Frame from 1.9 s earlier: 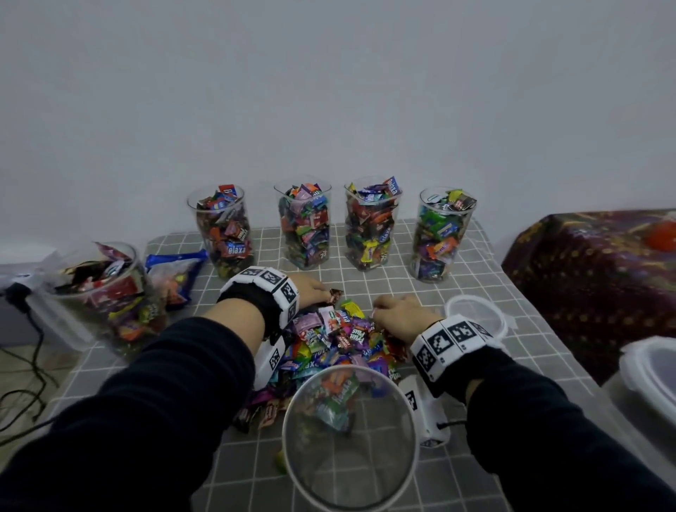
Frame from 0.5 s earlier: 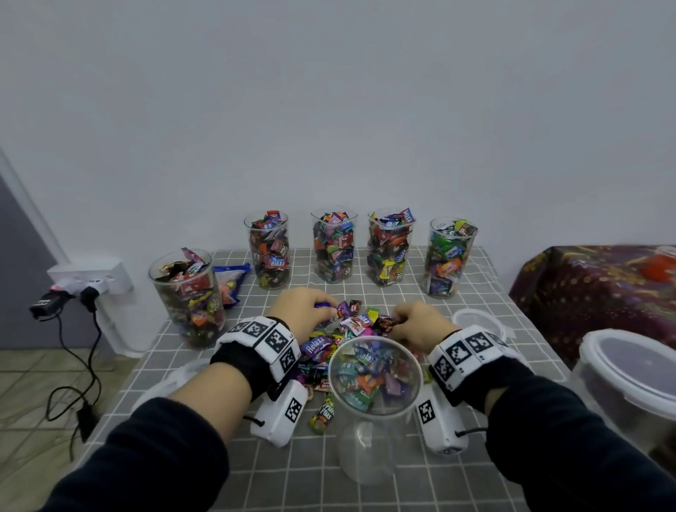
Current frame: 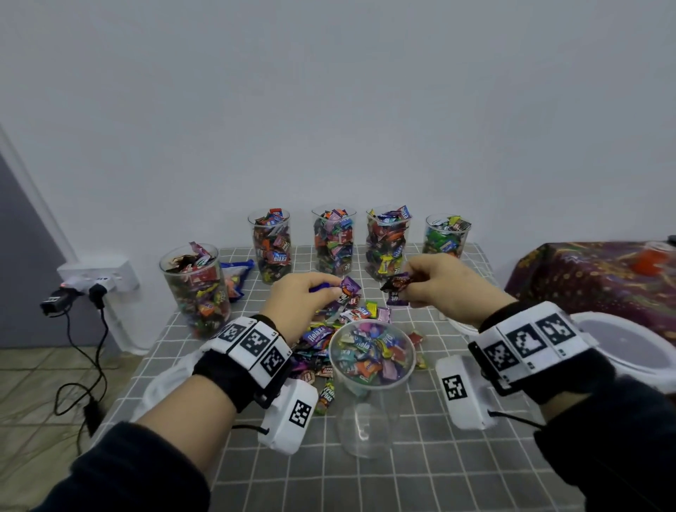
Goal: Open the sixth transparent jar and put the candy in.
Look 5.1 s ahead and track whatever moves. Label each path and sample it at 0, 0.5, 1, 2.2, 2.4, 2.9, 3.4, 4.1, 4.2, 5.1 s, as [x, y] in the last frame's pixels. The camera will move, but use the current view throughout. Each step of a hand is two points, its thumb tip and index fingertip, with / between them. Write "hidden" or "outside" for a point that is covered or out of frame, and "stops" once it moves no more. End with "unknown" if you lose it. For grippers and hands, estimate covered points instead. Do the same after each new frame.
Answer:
handful of wrapped candies: [396, 287] [364, 346] [369, 436] hidden hidden hidden hidden hidden hidden hidden
left hand: [337, 286]/[343, 280] [336, 288]/[341, 280] [339, 287]/[344, 277] [373, 332]/[389, 319] [337, 286]/[353, 281] [313, 330]/[293, 301] [324, 365]/[305, 317] [322, 345]/[321, 347] [321, 344]/[320, 349] [331, 325]/[332, 322]
right hand: [397, 292]/[404, 289] [368, 336]/[365, 337] [358, 334]/[354, 314] [346, 394]/[358, 320] [353, 395]/[364, 317] [379, 382]/[369, 323] [367, 392]/[362, 321] [371, 364]/[368, 351] [371, 358]/[368, 352] [386, 324]/[381, 325]

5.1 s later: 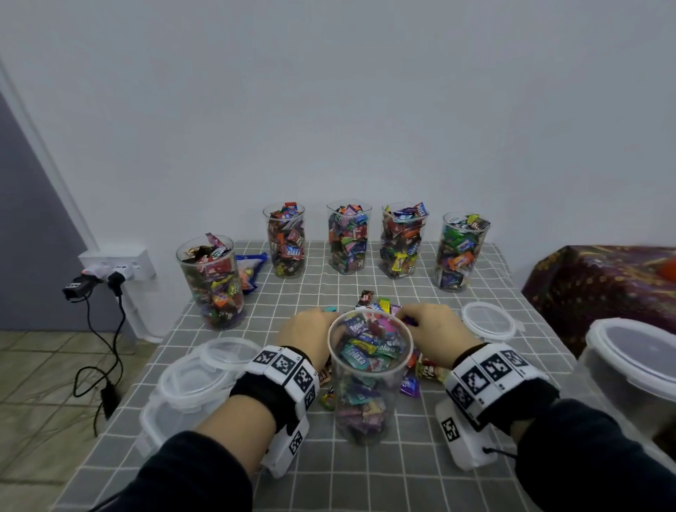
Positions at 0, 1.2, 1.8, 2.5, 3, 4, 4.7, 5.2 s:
handful of wrapped candies: [407, 319] [365, 334] hidden hidden hidden hidden hidden hidden
handful of wrapped candies: [330, 311] [326, 311] [336, 283] [391, 329] hidden hidden hidden hidden
left hand: [344, 321]/[344, 317] [343, 320]/[342, 318] [335, 283]/[332, 294] [394, 337]/[404, 320] [399, 328]/[406, 320] [329, 358]/[325, 335] [330, 343]/[331, 344] [330, 330]/[331, 331]
right hand: [399, 322]/[394, 322] [358, 341]/[344, 325] [366, 382]/[374, 309] [369, 377]/[368, 315] [368, 379]/[369, 313] [373, 374]/[365, 315] [369, 352]/[361, 350] [386, 341]/[385, 346]

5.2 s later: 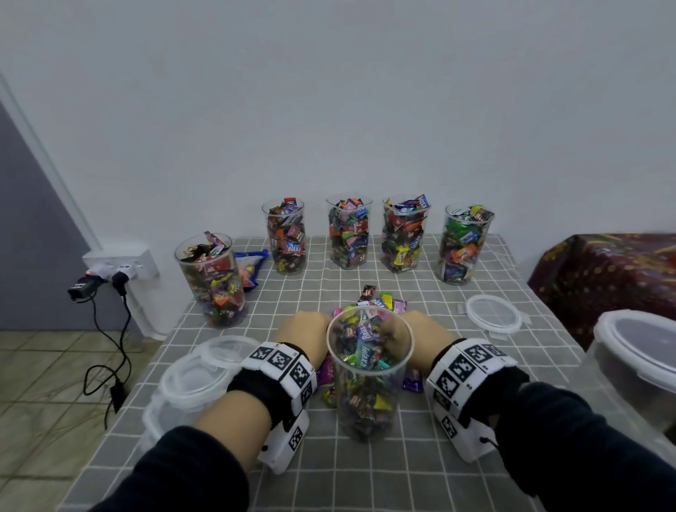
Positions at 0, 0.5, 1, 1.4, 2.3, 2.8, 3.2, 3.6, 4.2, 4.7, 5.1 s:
handful of wrapped candies: hidden [409, 313] [406, 277] [373, 313] hidden hidden hidden hidden hidden hidden hidden
handful of wrapped candies: hidden [323, 319] [320, 303] [322, 295] [328, 280] [376, 313] [376, 320] hidden hidden hidden hidden
left hand: [331, 326]/[333, 327] [334, 318]/[339, 317] [324, 299]/[330, 286] [327, 293]/[334, 280] [342, 277]/[353, 261] [390, 320]/[405, 305] [397, 322]/[410, 309] [325, 273]/[338, 274] [324, 399]/[316, 337] [325, 370]/[318, 354] [323, 352]/[327, 354]
right hand: [389, 337]/[388, 342] [399, 315]/[393, 310] [397, 284]/[393, 285] [373, 321]/[364, 318] [363, 351]/[376, 286] [367, 379]/[367, 311] [368, 380]/[369, 307] [370, 387]/[369, 312] [406, 390]/[413, 324] [402, 383]/[396, 340] [400, 363]/[390, 345]

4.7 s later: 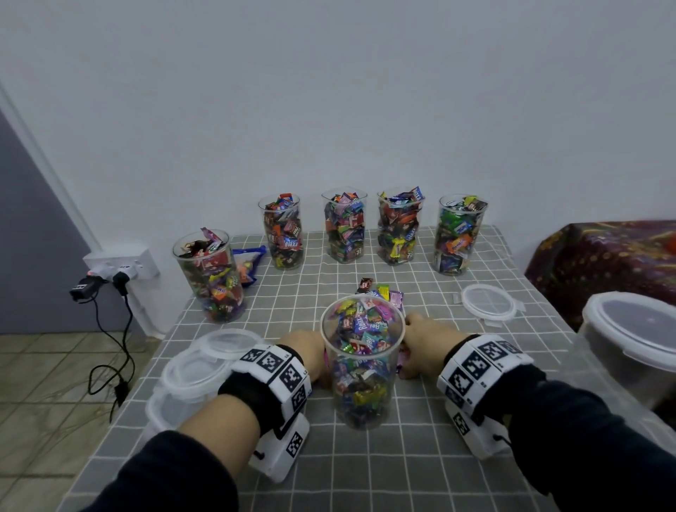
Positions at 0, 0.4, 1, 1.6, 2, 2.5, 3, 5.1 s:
handful of wrapped candies: hidden hidden [411, 328] [392, 276] [372, 315] hidden hidden hidden
handful of wrapped candies: hidden hidden hidden hidden hidden [323, 295] [370, 285] hidden
left hand: [323, 360]/[317, 346] [321, 342]/[325, 345] [320, 333]/[323, 339] [322, 322]/[327, 323] [328, 322]/[329, 326] [306, 299]/[316, 301] [348, 295]/[366, 302] [348, 338]/[344, 338]
right hand: [399, 371]/[392, 330] [396, 351]/[386, 335] [404, 332]/[407, 331] [384, 280]/[380, 280] [351, 321]/[347, 306] [353, 370]/[366, 284] [353, 366]/[361, 298] [378, 345]/[374, 328]

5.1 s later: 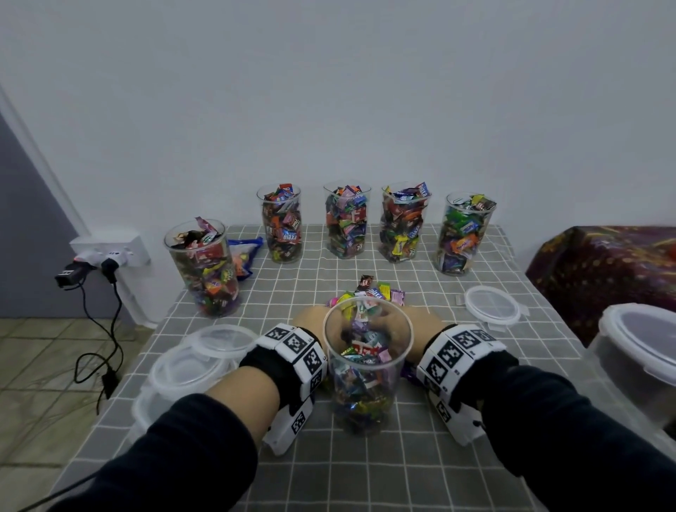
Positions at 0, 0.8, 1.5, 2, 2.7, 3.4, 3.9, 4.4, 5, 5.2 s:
handful of wrapped candies: hidden [409, 317] [411, 271] [370, 310] hidden hidden hidden hidden hidden hidden
handful of wrapped candies: hidden hidden [325, 282] [323, 274] [354, 269] [362, 338] stops
left hand: [347, 338]/[342, 338] [336, 313]/[337, 316] [315, 270]/[318, 269] [311, 264]/[313, 264] [350, 266]/[354, 263] [366, 291]/[379, 277] [318, 291]/[314, 275] [320, 336]/[311, 325] [316, 393]/[329, 342] [319, 382]/[324, 360]
right hand: [377, 345]/[374, 327] [395, 323]/[388, 321] [402, 273]/[412, 279] [354, 305]/[358, 295] [359, 373]/[372, 292] [365, 372]/[373, 289] [427, 275]/[389, 289] [421, 388]/[404, 330] [413, 395]/[386, 321] [409, 395]/[377, 329]

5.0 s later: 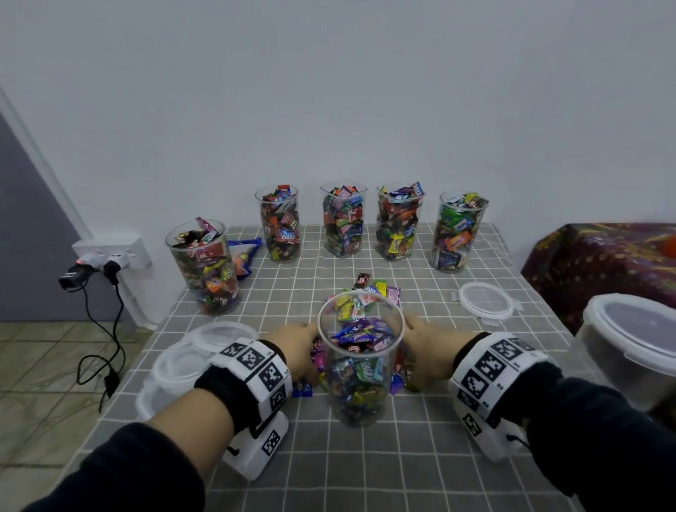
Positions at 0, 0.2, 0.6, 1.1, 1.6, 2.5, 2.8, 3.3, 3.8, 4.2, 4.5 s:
handful of wrapped candies: hidden hidden hidden hidden [406, 329] [368, 287] [357, 304] hidden hidden hidden hidden
handful of wrapped candies: hidden hidden hidden hidden hidden [321, 330] [321, 329] [320, 329] [307, 309] [329, 247] [369, 278]
left hand: [315, 387]/[327, 337] [318, 376]/[322, 355] [322, 347]/[316, 354] [317, 338]/[318, 344] [326, 330]/[325, 334] [326, 325]/[321, 331] [325, 324]/[322, 328] [328, 329]/[327, 329] [319, 311]/[317, 313] [355, 257]/[362, 251] [387, 293]/[393, 281]
right hand: [408, 387]/[382, 316] [405, 387]/[373, 324] [391, 365]/[370, 334] [386, 349]/[376, 338] [399, 333]/[390, 322] [369, 306]/[363, 297] [357, 321]/[360, 314] [352, 358]/[365, 273] [356, 375]/[366, 287] [354, 374]/[366, 288] [354, 374]/[366, 295]

